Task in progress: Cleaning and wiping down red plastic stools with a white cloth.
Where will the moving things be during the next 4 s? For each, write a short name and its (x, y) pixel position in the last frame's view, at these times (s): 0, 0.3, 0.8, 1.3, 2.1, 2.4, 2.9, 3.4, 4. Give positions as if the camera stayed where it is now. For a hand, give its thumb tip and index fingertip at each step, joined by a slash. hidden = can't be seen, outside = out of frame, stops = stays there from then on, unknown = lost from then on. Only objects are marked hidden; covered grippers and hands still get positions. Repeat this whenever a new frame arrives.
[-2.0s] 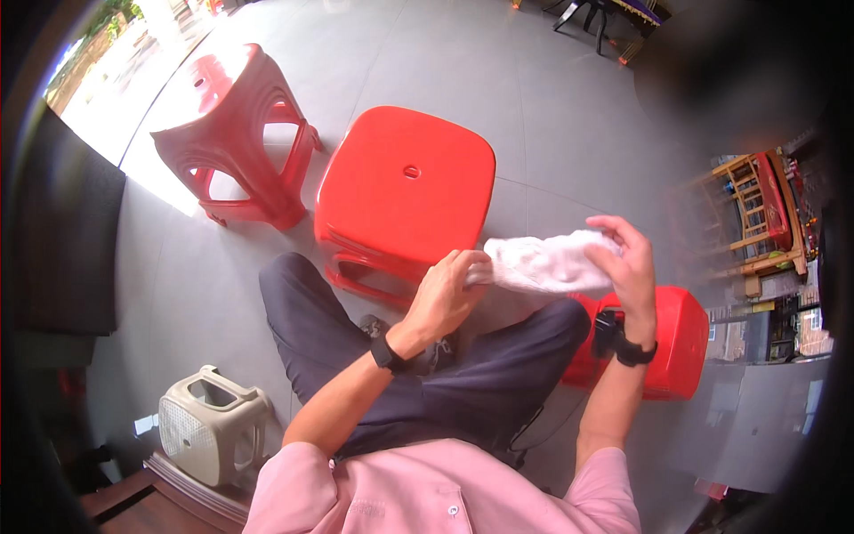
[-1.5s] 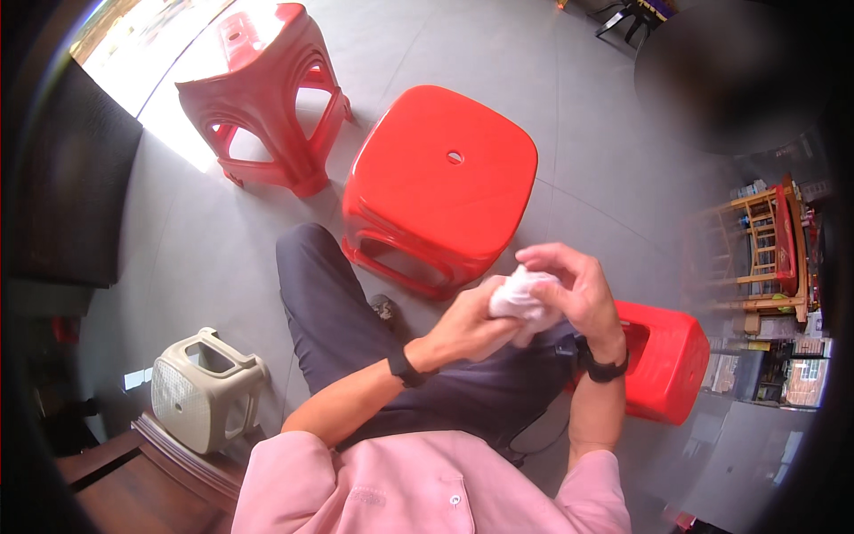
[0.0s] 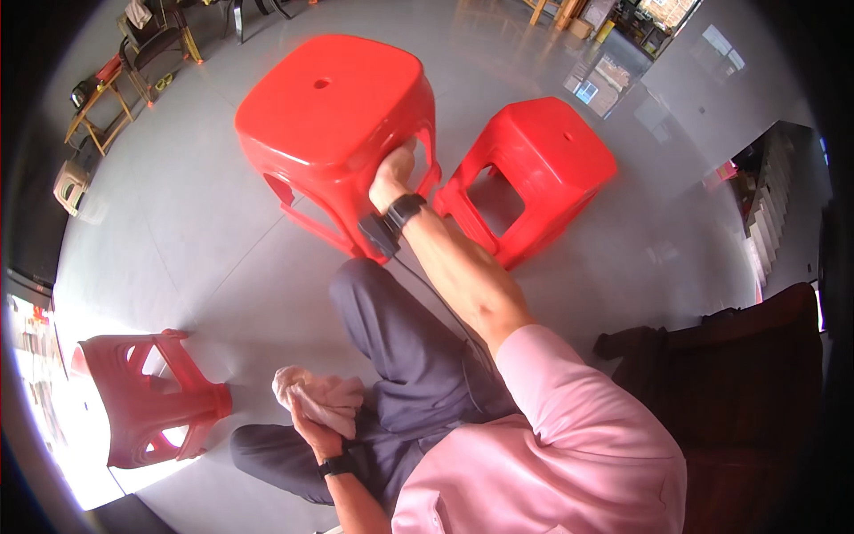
white cloth: (322, 398) (322, 400) (325, 402) (328, 403) (304, 367) (305, 377) (308, 354) (478, 214) (519, 188)
red plastic stool: (340, 131) (362, 174) (426, 172) (454, 165) (438, 166) (438, 166) (438, 166) (445, 162) (509, 155)
red plastic stool: (531, 174) (531, 174) (531, 174) (531, 174) (590, 159) (603, 163) stops
left hand: (288, 396)/(307, 380) (291, 396)/(307, 379) (288, 408)/(302, 390) (291, 409)/(306, 393) (268, 365)/(288, 352) (267, 380)/(292, 364) (262, 350)/(280, 331) (449, 189)/(430, 178) (517, 175)/(502, 162)
right hand: (416, 135)/(390, 138) (448, 183)/(427, 188) (500, 182)/(480, 179) (503, 185)/(496, 193) (592, 156)/(588, 133) (609, 165)/(608, 138) (461, 152)/(458, 132) (435, 144)/(442, 127) (524, 163)/(533, 146)

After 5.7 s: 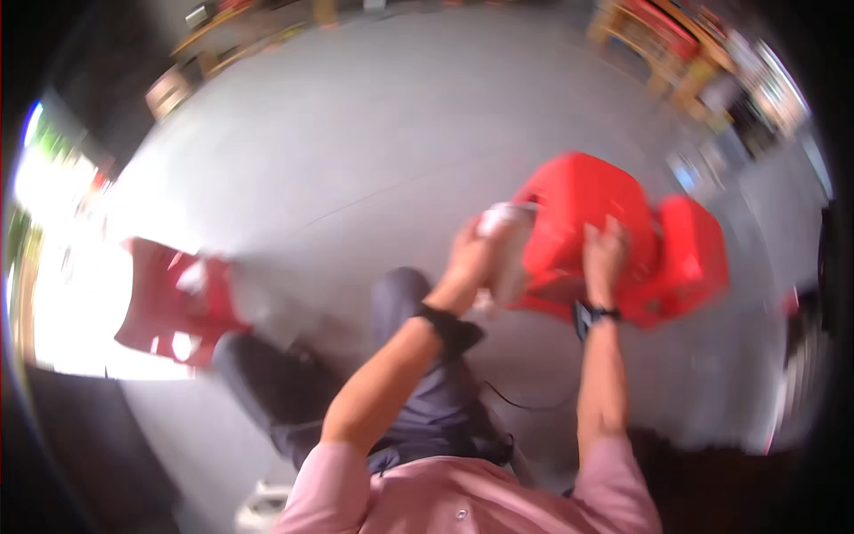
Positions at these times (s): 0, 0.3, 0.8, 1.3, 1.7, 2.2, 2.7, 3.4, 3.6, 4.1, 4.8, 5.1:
white cloth: (506, 250) (446, 226) (419, 255) (564, 206) (598, 214) stops
red plastic stool: (173, 304) (173, 304) (173, 304) (144, 313) (160, 298) (149, 308) (150, 298) (142, 305) (132, 298) (80, 296) (167, 124) (287, 209)
left hand: (503, 222)/(497, 217) (440, 212)/(432, 181) (185, 326)/(179, 311) (167, 330)/(166, 324) (150, 326)/(160, 322) (127, 319)/(147, 339) (136, 301)/(147, 335) (132, 313)/(133, 339) (119, 323)/(121, 344) (82, 346)/(75, 370) (142, 329)/(82, 283) (241, 327)/(199, 282)
right hand: (581, 223)/(602, 217) (469, 207)/(459, 194) (453, 218)/(443, 208) (592, 209)/(609, 194) (521, 242)/(524, 225) (162, 252)/(170, 251) (139, 243)/(161, 247) (142, 245)/(155, 269) (146, 237)/(146, 261) (106, 226)/(102, 239) (303, 148)/(265, 136) (385, 255)/(350, 240)

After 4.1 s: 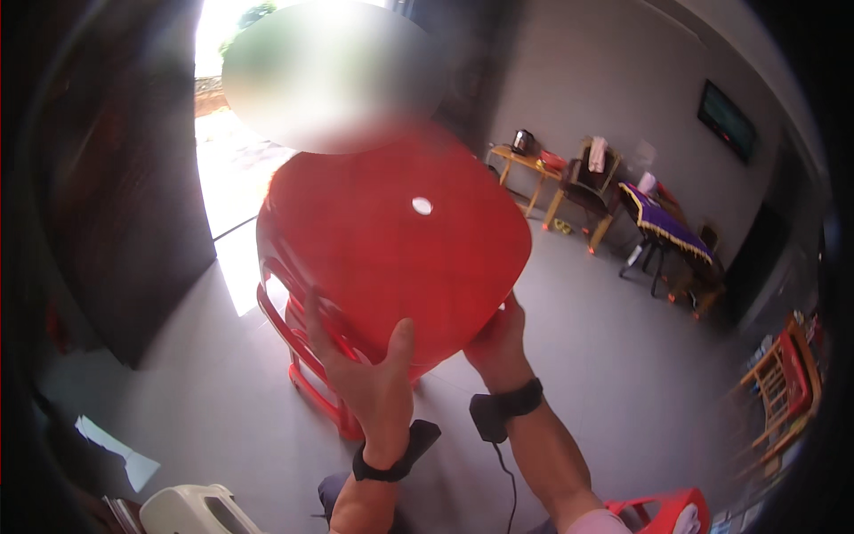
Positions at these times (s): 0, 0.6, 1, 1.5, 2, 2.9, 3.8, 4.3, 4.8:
white cloth: (687, 521) (687, 521) (687, 521) (687, 521) (687, 521) (687, 521) (586, 527) (524, 505) (596, 507)
red plastic stool: (394, 254) (677, 337) (622, 431) (552, 449) (540, 451) (545, 451) (539, 446) stops
left hand: (407, 321)/(318, 289) (651, 463)/(616, 366) (589, 490)/(559, 429) (518, 463)/(496, 427) (503, 451)/(489, 426) (505, 454)/(488, 436) (598, 508)/(597, 485) (548, 460)/(557, 454) (558, 519)/(563, 504)
right hand: (508, 275)/(471, 265) (692, 425)/(686, 402) (629, 495)/(617, 473) (566, 507)/(539, 495) (561, 502)/(528, 499) (740, 502)/(744, 496) (619, 507)/(615, 498) (533, 525)/(534, 506) (635, 484)/(637, 480)

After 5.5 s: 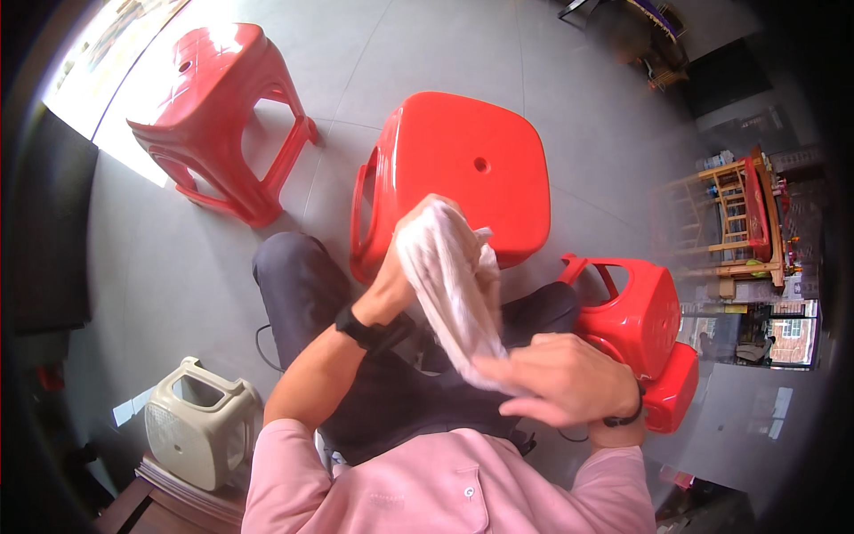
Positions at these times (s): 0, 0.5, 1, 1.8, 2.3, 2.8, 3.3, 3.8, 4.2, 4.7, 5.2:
white cloth: (451, 287) (458, 278) (608, 145) (488, 147) (524, 163) (503, 164) (476, 153) (529, 154) (515, 187) (503, 172) (503, 175)
left hand: (467, 246)/(458, 227) (470, 262)/(480, 224) (437, 175)/(435, 152) (418, 182)/(395, 141) (417, 178)/(401, 140) (416, 179)/(395, 143) (413, 176)/(390, 145) stops
right hand: (513, 409)/(484, 364) (511, 284)/(508, 255) (642, 122)/(619, 110) (440, 185)/(452, 135) (497, 165)/(517, 132) (462, 157)/(484, 122) (439, 172)/(449, 130) (485, 151)/(511, 119) (501, 213)/(511, 175) (470, 184)/(476, 146) (474, 175)/(495, 137)

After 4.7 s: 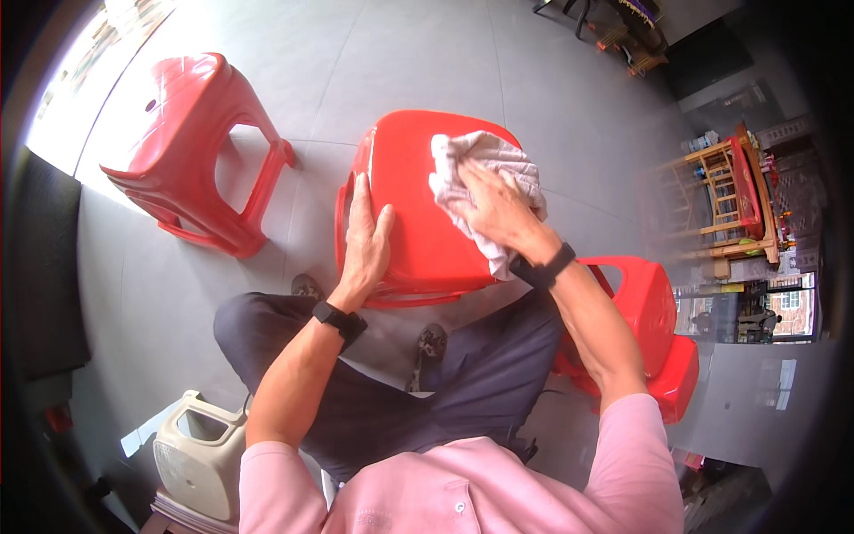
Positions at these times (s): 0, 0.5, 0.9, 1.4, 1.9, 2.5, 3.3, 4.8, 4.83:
white cloth: (486, 190) (485, 192) (454, 150) (409, 197) (517, 248) (507, 171) (473, 164) (550, 300) (563, 289)
red plastic stool: (431, 206) (429, 207) (425, 213) (436, 211) (443, 211) (438, 206) (444, 212) (448, 219) (450, 219)
left hand: (389, 207)/(363, 175) (393, 209)/(366, 175) (396, 208)/(369, 175) (321, 191)/(348, 177) (406, 223)/(369, 179) (412, 228)/(372, 179) (406, 224)/(369, 181) (395, 220)/(363, 183) (392, 221)/(358, 185)
right hand: (452, 208)/(456, 166) (456, 197)/(475, 153) (400, 144)/(417, 101) (383, 249)/(366, 206) (496, 272)/(521, 233) (492, 124)/(514, 128) (452, 125)/(471, 116) (542, 290)/(546, 273) (561, 279)/(565, 266)

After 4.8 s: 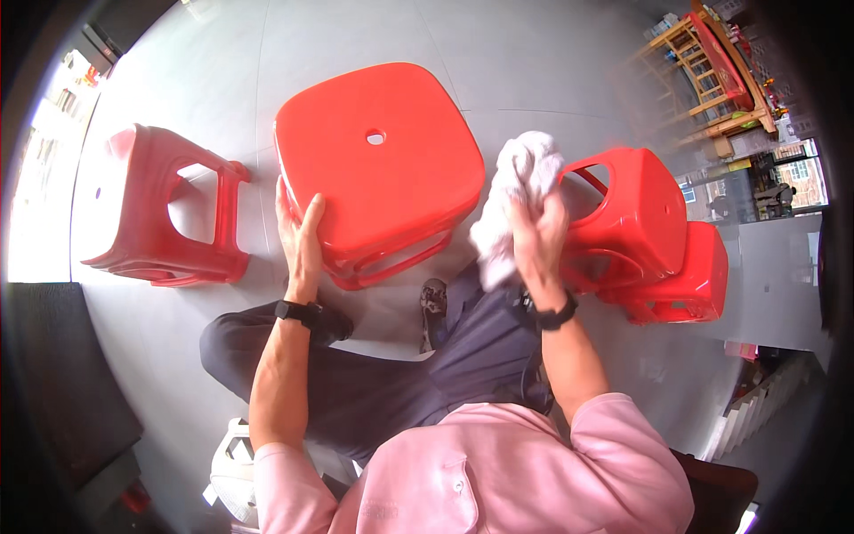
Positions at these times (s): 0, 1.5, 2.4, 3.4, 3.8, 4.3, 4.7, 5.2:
white cloth: (515, 200) (440, 155) (419, 171) (441, 104) (447, 163) (448, 132) (442, 128) (449, 138)
red plastic stool: (378, 171) (364, 162) (357, 161) (374, 162) (375, 151) stops
left hand: (318, 196)/(283, 176) (335, 223)/(292, 203) (296, 185)/(255, 171) (380, 171)/(362, 131) (395, 171)/(370, 131) unknown
right hand: (506, 189)/(510, 175) (401, 172)/(443, 120) (386, 220)/(415, 152) (432, 112)/(439, 96) (436, 203)/(444, 162) (419, 96)/(433, 63) (437, 157)/(444, 129) (432, 134)/(438, 95)

